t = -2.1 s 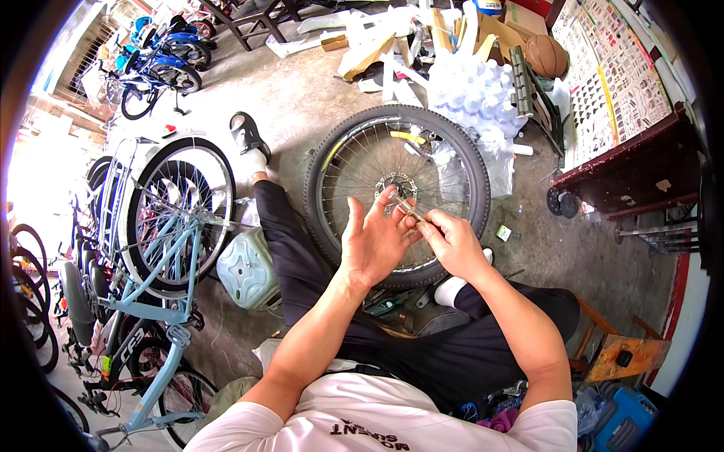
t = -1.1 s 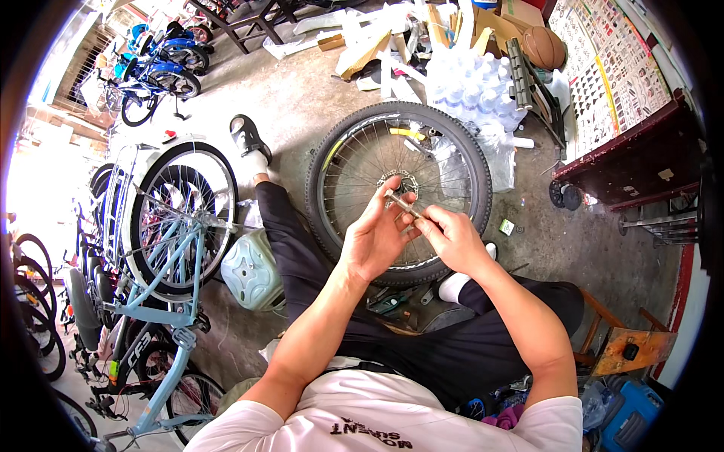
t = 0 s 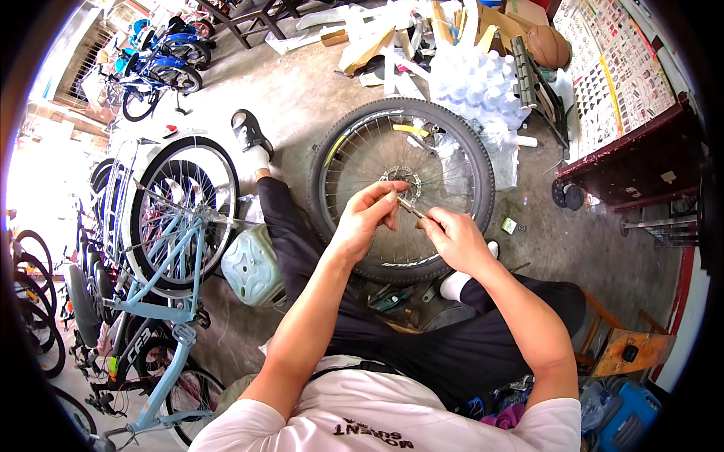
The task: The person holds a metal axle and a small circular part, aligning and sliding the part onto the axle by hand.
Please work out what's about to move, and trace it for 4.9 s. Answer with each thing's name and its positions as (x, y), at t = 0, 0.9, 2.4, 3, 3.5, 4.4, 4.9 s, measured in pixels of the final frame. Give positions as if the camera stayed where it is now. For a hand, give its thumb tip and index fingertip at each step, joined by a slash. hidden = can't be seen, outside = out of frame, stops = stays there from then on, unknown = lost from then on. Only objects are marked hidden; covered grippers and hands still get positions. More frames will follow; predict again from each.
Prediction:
small metal ring nut: hidden (401, 183) hidden (256, 271) hidden hidden hidden
left hand: (394, 191)/(406, 188) (394, 177)/(411, 174) (275, 251)/(274, 251) (262, 271)/(256, 269) (285, 246)/(281, 238) (359, 196)/(360, 182) (276, 244)/(273, 239)

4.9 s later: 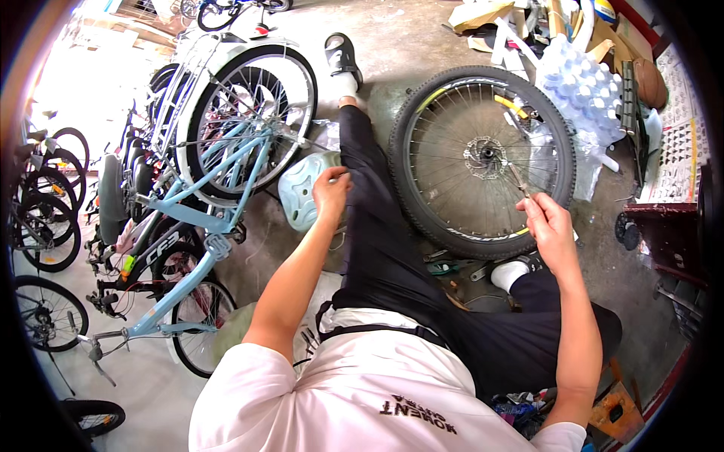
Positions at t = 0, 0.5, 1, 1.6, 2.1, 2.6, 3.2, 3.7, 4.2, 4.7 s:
metal axle rod: (526, 194) (518, 191) (510, 194) (512, 184) (506, 195) stops
left hand: (347, 177)/(344, 171) (323, 194)/(316, 188) (486, 199)/(494, 172) (468, 181)/(480, 166) (481, 162)/(499, 162) (483, 158)/(493, 154) (484, 155)/(495, 156) (490, 154)/(498, 157) (490, 155)/(500, 150) (485, 154)/(494, 153)
right hand: (525, 201)/(520, 212) (520, 201)/(516, 211) (512, 200)/(504, 210) (517, 193)/(509, 202) (506, 201)/(505, 211) (508, 199)/(505, 208) (512, 199)/(512, 210) (510, 199)/(505, 211) (511, 199)/(508, 209) (513, 198)/(511, 207)

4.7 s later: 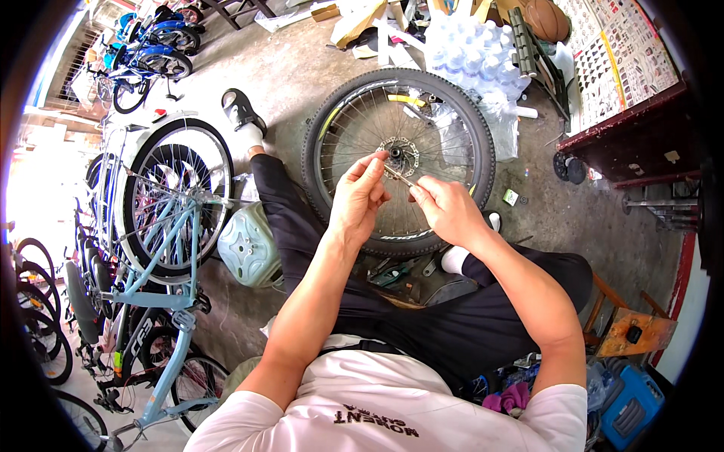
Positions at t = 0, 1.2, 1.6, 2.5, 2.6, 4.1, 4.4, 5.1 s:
left hand: (374, 160)/(386, 155) (377, 157)/(397, 152) (372, 156)/(405, 164) (374, 154)/(407, 164) (377, 155)/(412, 167) (391, 164)/(409, 164) (386, 159)/(405, 161) (387, 158)/(406, 160)

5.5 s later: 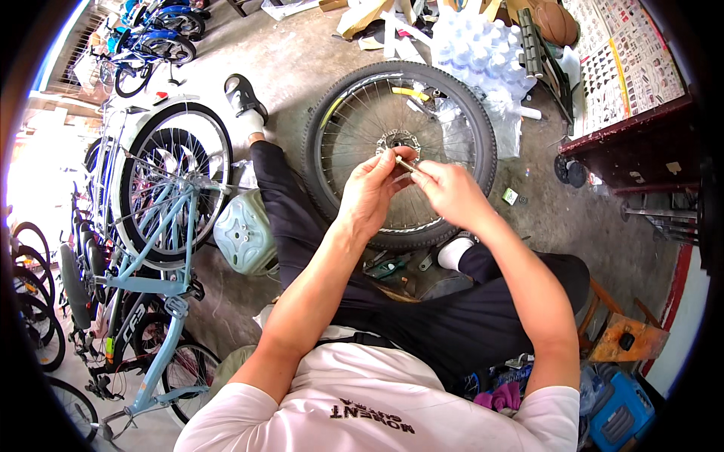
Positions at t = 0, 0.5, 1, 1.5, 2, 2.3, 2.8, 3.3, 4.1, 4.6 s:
metal axle rod: (419, 172) (422, 184) (422, 187) (416, 177) (419, 178) (423, 182) (425, 182) (424, 182) (422, 177) (420, 177)
right hand: (415, 178)/(416, 186) (419, 170)/(407, 195) (421, 180)/(419, 196) (418, 182)/(425, 182) (422, 183)/(428, 179) (423, 180)/(433, 184) (421, 189)/(429, 187) (420, 186)/(425, 194) (420, 183)/(434, 179) (418, 179)/(416, 188)

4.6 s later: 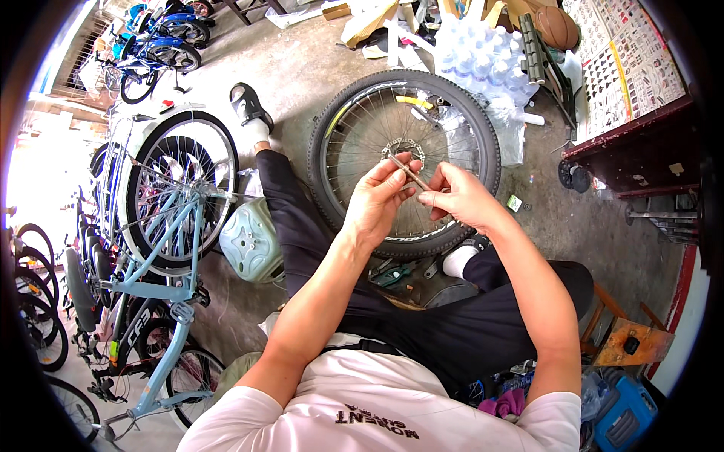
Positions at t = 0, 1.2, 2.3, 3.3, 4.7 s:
metal axle rod: (424, 186) (430, 163) (422, 176) (423, 192) (423, 182)
left hand: (400, 170)/(406, 155) (374, 152)/(394, 142) (394, 160)/(418, 153) (394, 164)/(410, 159) (391, 162)/(404, 161)
right hand: (423, 189)/(420, 197) (432, 168)/(433, 173) (427, 179)/(420, 194) (415, 201)/(426, 200) (423, 187)/(424, 187)

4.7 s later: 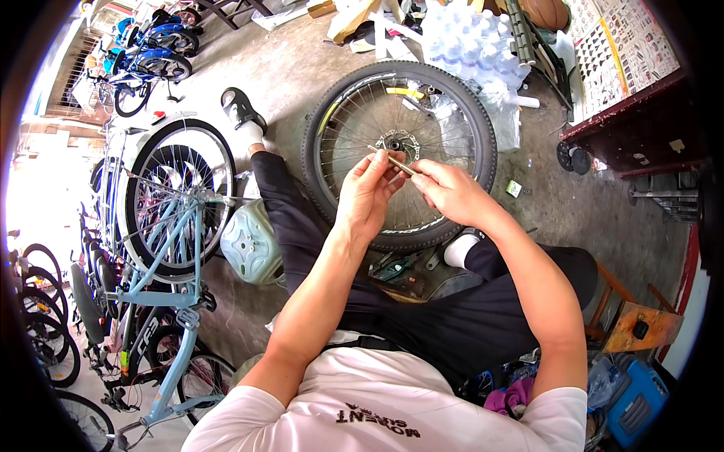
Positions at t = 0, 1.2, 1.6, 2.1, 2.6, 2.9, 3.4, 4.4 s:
metal axle rod: (413, 173) (411, 167) (412, 160) (413, 160) (413, 162) (413, 164) (413, 163) (417, 158)
left hand: (378, 154)/(392, 152) (347, 146)/(388, 139) (340, 143)/(391, 138) (339, 143)/(388, 137) (339, 143)/(389, 135) (339, 146)/(390, 140) (341, 148)/(388, 140) (352, 146)/(390, 136)

